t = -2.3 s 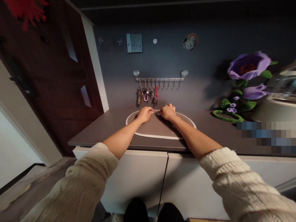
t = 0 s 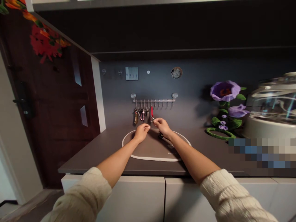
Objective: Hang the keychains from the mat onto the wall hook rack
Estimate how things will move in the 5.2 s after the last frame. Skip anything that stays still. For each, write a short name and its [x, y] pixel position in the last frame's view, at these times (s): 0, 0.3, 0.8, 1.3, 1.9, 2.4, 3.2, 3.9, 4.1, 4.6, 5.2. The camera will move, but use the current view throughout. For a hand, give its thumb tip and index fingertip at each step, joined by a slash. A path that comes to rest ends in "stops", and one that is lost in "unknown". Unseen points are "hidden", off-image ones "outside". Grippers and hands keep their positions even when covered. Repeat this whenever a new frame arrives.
small silver key on a ring: [153, 121] [157, 115] [155, 110] [155, 112] stops
left hand: [149, 127]/[150, 127] [150, 129]/[151, 130] [150, 129]/[151, 130] [150, 129]/[151, 130] [149, 129]/[150, 129] [151, 130]/[153, 130] [155, 131]/[156, 132] [154, 131]/[156, 131] [154, 131]/[155, 131] [155, 130]/[157, 131] [159, 132]/[163, 131]
right hand: [154, 120]/[154, 122] [156, 111]/[157, 113] [156, 106]/[156, 107] [157, 109]/[156, 110] [157, 113]/[157, 113] [162, 120]/[162, 119] [163, 131]/[162, 132] [163, 134]/[161, 134] [163, 134]/[161, 135] [165, 138]/[164, 139] [167, 141]/[165, 141]

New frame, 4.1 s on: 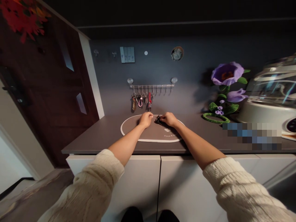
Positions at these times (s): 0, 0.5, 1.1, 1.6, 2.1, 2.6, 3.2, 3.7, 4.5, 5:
key ring with long metal and black keys: hidden hidden hidden hidden hidden hidden hidden [144, 123] [143, 117] [142, 117]
keychain with orange-red tag: hidden hidden hidden hidden [163, 121] [160, 120] [152, 121] stops
left hand: [152, 116]/[154, 117] [153, 116]/[155, 116] [157, 118]/[161, 117] [160, 119]/[162, 117] [162, 120]/[164, 120] [156, 121]/[157, 120] [148, 122]/[148, 123] [146, 121]/[146, 122] [142, 111]/[143, 112] [141, 111]/[141, 112]
right hand: [161, 119]/[159, 120] [162, 122]/[162, 124] [164, 126]/[163, 125] [164, 126]/[163, 125] [164, 126]/[163, 125] [165, 126]/[163, 125] [164, 126]/[162, 125] stops

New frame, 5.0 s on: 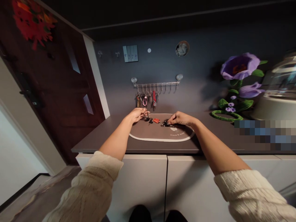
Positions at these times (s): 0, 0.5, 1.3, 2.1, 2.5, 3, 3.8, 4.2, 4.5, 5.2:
small black-headed key: [151, 121] [151, 121] [151, 121] [151, 121] [151, 121] [150, 121] [152, 115] [154, 111] [156, 106] [162, 91]
key ring with long metal and black keys: [147, 116] [148, 112] [154, 111] [159, 110] [165, 111] [165, 109] [167, 110] [169, 110] [172, 105] [172, 108]
left hand: [146, 110]/[146, 111] [145, 106]/[146, 106] [151, 104]/[152, 105] [154, 109]/[154, 109] [155, 116]/[155, 116] [151, 120]/[153, 121] [152, 113]/[152, 114] [153, 108]/[154, 109] [156, 103]/[156, 104] [162, 88]/[163, 88]
right hand: [168, 124]/[167, 124] [167, 122]/[166, 123] [156, 114]/[157, 114] [162, 105]/[162, 107] [166, 103]/[165, 105] [167, 103]/[167, 105] [169, 103]/[168, 105] [170, 102]/[170, 104] [173, 97]/[173, 100] [172, 101]/[172, 103]

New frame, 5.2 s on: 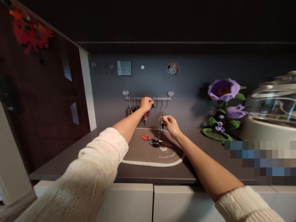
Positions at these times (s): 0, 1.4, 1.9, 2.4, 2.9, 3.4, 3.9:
key ring with long metal and black keys: [162, 124] [163, 123] [161, 120] [159, 109] [158, 110] [156, 113] [156, 113]
left hand: [153, 102]/[154, 102] [149, 116]/[150, 115] [147, 129]/[146, 132] [146, 127]/[146, 129] [146, 127]/[145, 129] [146, 127]/[147, 129] [150, 134]/[156, 134]
right hand: [162, 116]/[163, 119] [164, 116]/[164, 118] [164, 111]/[164, 113] [162, 101]/[162, 103] [162, 103]/[160, 104] [163, 108]/[161, 107] [158, 127]/[160, 128]

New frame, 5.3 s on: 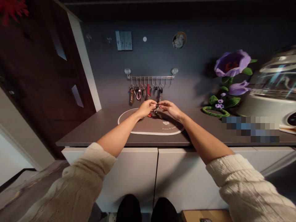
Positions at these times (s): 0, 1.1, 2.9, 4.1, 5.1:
black keys with dark strap: [157, 111] [153, 107] [169, 93] [167, 94] [165, 93]
left hand: [155, 105]/[157, 104] [150, 100]/[150, 98] [152, 104]/[154, 106] [150, 106]/[153, 107] [151, 109]/[154, 109]
right hand: [160, 107]/[158, 105] [155, 109]/[153, 106] [172, 82]/[170, 85] [171, 86]/[169, 87] [163, 100]/[160, 102]

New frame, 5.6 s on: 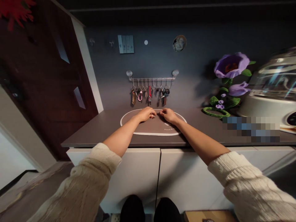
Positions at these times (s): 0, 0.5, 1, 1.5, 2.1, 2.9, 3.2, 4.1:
keychain with orange-red tag: [152, 117] [152, 115] [154, 111] [156, 111] [158, 111] [175, 90] [175, 88] [173, 91]
left hand: [153, 116]/[156, 117] [153, 113]/[154, 114] [155, 106]/[155, 107] [155, 106]/[156, 106] [156, 105]/[156, 106] [156, 115]/[154, 118] [156, 116]/[154, 118] [154, 113]/[154, 109]
right hand: [160, 113]/[160, 115] [160, 112]/[160, 115] [158, 108]/[158, 108] [156, 108]/[158, 109] [159, 105]/[160, 107] [176, 87]/[177, 88] [175, 86]/[174, 86] unknown

